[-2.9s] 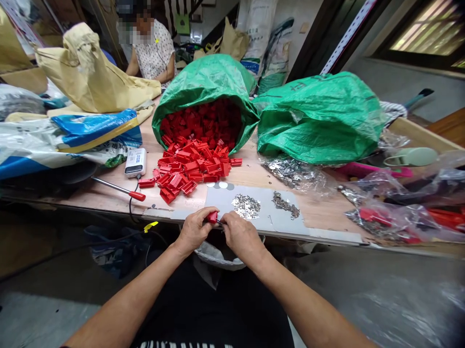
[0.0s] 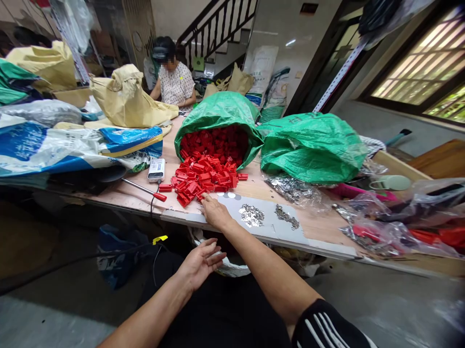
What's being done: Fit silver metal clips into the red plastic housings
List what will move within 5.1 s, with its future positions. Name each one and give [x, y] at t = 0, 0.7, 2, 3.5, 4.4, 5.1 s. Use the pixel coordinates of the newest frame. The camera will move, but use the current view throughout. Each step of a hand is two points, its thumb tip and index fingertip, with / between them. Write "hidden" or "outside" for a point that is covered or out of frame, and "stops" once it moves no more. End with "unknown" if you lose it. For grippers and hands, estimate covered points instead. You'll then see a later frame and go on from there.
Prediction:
red plastic housing: [201, 197] [227, 248] [232, 251] stops
left hand: [216, 244]/[216, 240] [223, 241]/[229, 238] [232, 250]/[231, 241] [237, 255]/[240, 241] [234, 253]/[237, 238] [236, 256]/[240, 241]
right hand: [203, 209]/[199, 203] [250, 256]/[242, 248] [301, 232]/[298, 227] [249, 252]/[244, 250] [248, 245]/[250, 250] [247, 248]/[250, 253]

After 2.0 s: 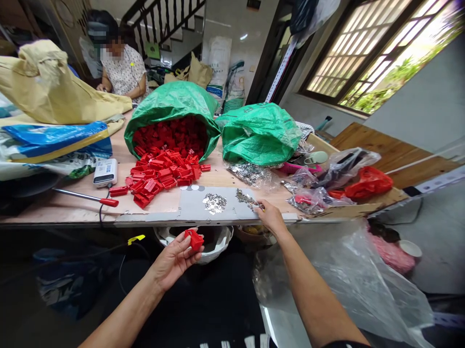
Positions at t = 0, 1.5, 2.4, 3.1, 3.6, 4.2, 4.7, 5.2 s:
small yellow-handled screwdriver: hidden [212, 237] [213, 231] [213, 234] [214, 236] [217, 229] [215, 236] [214, 238]
left hand: [192, 239]/[194, 230] [196, 242]/[197, 228] [193, 241]/[195, 226] [195, 243]/[197, 229] [195, 244]/[196, 230] [196, 244]/[196, 229] [201, 249]/[202, 236] [201, 252]/[201, 238]
right hand: [257, 208]/[255, 204] [207, 236]/[202, 236] [206, 230]/[208, 234] [205, 233]/[208, 237] [206, 235]/[209, 238] [207, 231]/[210, 234] [205, 241]/[211, 239] [206, 244]/[212, 241]

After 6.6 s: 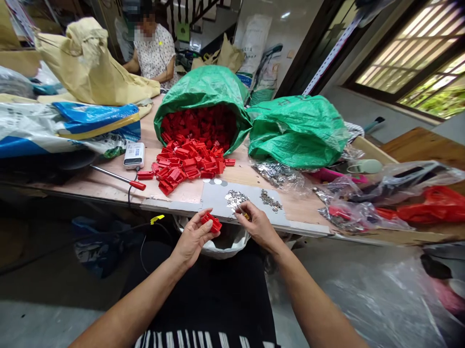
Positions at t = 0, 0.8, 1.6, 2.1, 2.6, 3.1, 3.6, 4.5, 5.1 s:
red plastic housing: [211, 223] [213, 225] [213, 225] [209, 211] [208, 207] [209, 207] [210, 211] [212, 226] [214, 228]
small yellow-handled screwdriver: [244, 214] [231, 229] [234, 229] [229, 216] [224, 215] hidden hidden hidden hidden
left hand: [212, 221]/[211, 209] [214, 225]/[215, 210] [216, 225]/[215, 211] [215, 218]/[212, 206] [213, 214]/[216, 200] [213, 213]/[216, 202] [213, 216]/[217, 205] [207, 218]/[210, 218] [208, 218]/[214, 219]
right hand: [237, 214]/[238, 214] [223, 234]/[221, 228] [224, 231]/[226, 228] [226, 217]/[222, 214] [221, 216]/[218, 214] [220, 215]/[218, 215] [220, 216]/[215, 214] [223, 235]/[215, 219] [225, 232]/[218, 222]

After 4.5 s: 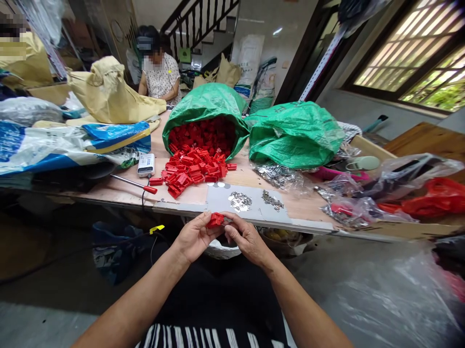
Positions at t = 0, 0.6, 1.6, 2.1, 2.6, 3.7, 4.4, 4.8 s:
red plastic housing: [216, 220] [218, 223] [219, 231] hidden hidden hidden hidden hidden
red plastic housing: [174, 190] [174, 190] [174, 190] [174, 190] [175, 193] [220, 235] [218, 228] [220, 226]
left hand: [211, 213]/[214, 214] [213, 215]/[218, 215] [216, 226]/[216, 223] [210, 229]/[210, 226] [198, 227]/[199, 224] [225, 236]/[218, 231] [227, 232]/[220, 222] [227, 231]/[223, 218]
right hand: [226, 227]/[218, 214] [228, 225]/[222, 218] [243, 218]/[235, 217] [203, 213]/[201, 210] [179, 195]/[176, 194] [279, 211]/[281, 211] [276, 212]/[276, 213] [238, 227]/[236, 226]

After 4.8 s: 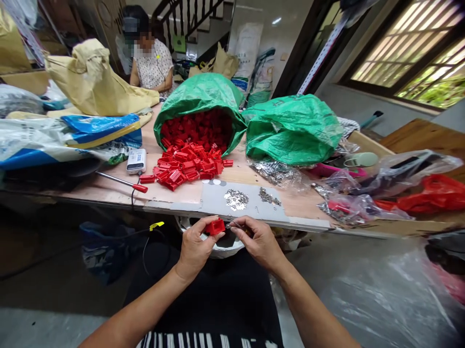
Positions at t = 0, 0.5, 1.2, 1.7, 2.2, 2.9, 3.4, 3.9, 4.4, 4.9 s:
red plastic housing: [215, 227] [215, 231] [220, 241] [218, 240] [209, 225] [206, 223] [210, 222] [212, 224] [209, 211] [210, 205]
small yellow-handled screwdriver: [238, 227] [234, 228] [235, 232] [234, 232] hidden hidden [233, 217] [231, 228] [228, 214] [223, 212]
left hand: [222, 232]/[218, 218] [224, 235]/[220, 220] [222, 241]/[227, 230] [226, 247]/[225, 232] [214, 230]/[210, 221] [212, 226]/[207, 219] [211, 222]/[207, 206] [214, 224]/[213, 207] [216, 217]/[212, 204] [213, 210]/[217, 197]
right hand: [233, 228]/[232, 228] [227, 228]/[222, 228] [224, 232]/[230, 232] [228, 238]/[232, 235] [231, 220]/[232, 221] [239, 203]/[240, 204] [224, 218]/[222, 220] [222, 232]/[220, 231] [228, 217]/[221, 211] [223, 213]/[218, 211]

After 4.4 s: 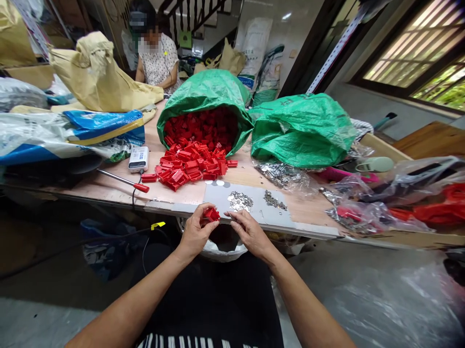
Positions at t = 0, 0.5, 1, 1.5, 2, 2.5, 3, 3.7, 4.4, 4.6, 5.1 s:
red plastic housing: [211, 215] [213, 208] [213, 207] [214, 211] [210, 222] [214, 230] [216, 234] hidden hidden hidden hidden
red plastic housing: hidden hidden hidden hidden hidden hidden hidden hidden [201, 205] [212, 227] [223, 237]
left hand: [218, 221]/[215, 207] [216, 213]/[220, 200] [217, 213]/[221, 200] [217, 216]/[220, 204] [217, 221]/[214, 214] [210, 220]/[215, 222] [213, 225]/[216, 227] [204, 229]/[206, 224] [193, 215]/[206, 219] [206, 225]/[214, 227] [219, 238]/[221, 221]
right hand: [232, 222]/[224, 215] [226, 217]/[221, 214] [225, 216]/[221, 215] [223, 217]/[219, 215] [227, 234]/[220, 217] [225, 237]/[217, 222] [230, 228]/[221, 224] [212, 190]/[209, 182] [209, 221]/[199, 213] [221, 251]/[209, 247] [258, 208]/[255, 207]

